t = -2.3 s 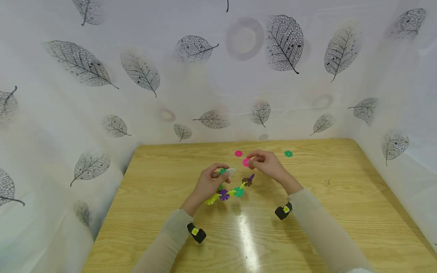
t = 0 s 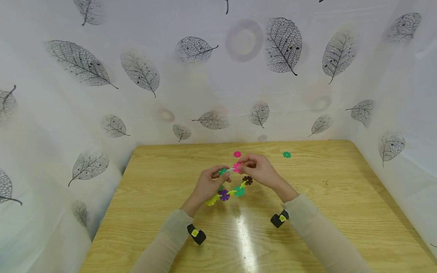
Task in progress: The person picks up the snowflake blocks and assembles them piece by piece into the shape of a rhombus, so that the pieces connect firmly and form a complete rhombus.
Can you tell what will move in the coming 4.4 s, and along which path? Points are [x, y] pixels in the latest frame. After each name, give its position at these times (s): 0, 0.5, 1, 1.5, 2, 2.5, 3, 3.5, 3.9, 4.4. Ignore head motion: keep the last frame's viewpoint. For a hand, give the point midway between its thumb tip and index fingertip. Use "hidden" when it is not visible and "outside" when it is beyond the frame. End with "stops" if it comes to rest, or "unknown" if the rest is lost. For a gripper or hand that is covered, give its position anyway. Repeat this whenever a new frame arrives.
right hand: [238, 167] [236, 166] [235, 166] [233, 168] [251, 156] [273, 151] [285, 153] stops

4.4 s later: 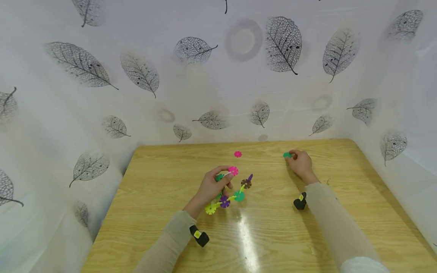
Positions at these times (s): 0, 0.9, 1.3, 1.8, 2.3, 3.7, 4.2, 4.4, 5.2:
green snowflake block: [287, 155] [280, 158] [268, 156] [257, 160] [245, 165] [240, 168] [240, 169] [238, 168] [234, 167]
right hand: [288, 155] [282, 158] [271, 156] [259, 159] [247, 165] [242, 167] [241, 169] [240, 168] [237, 166]

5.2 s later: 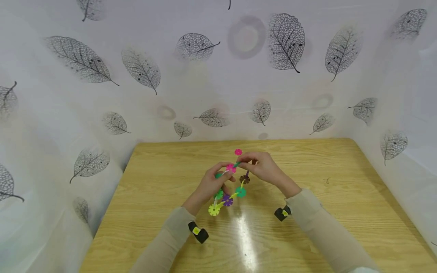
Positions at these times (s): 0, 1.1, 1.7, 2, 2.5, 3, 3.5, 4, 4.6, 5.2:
right hand: [238, 164] [243, 152] [240, 154] [241, 152] [239, 152] [238, 153] [240, 158] [240, 154] [237, 155] [235, 156]

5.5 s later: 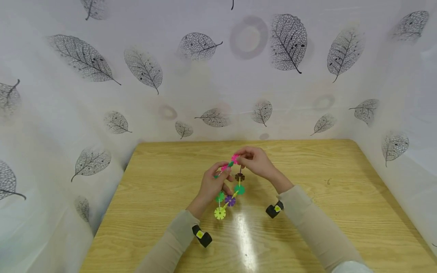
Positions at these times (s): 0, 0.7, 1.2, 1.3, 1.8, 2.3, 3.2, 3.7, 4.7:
right hand: [235, 158] [233, 160] [233, 159] [234, 159] [239, 162] [234, 165] [233, 164] [234, 166] [232, 168]

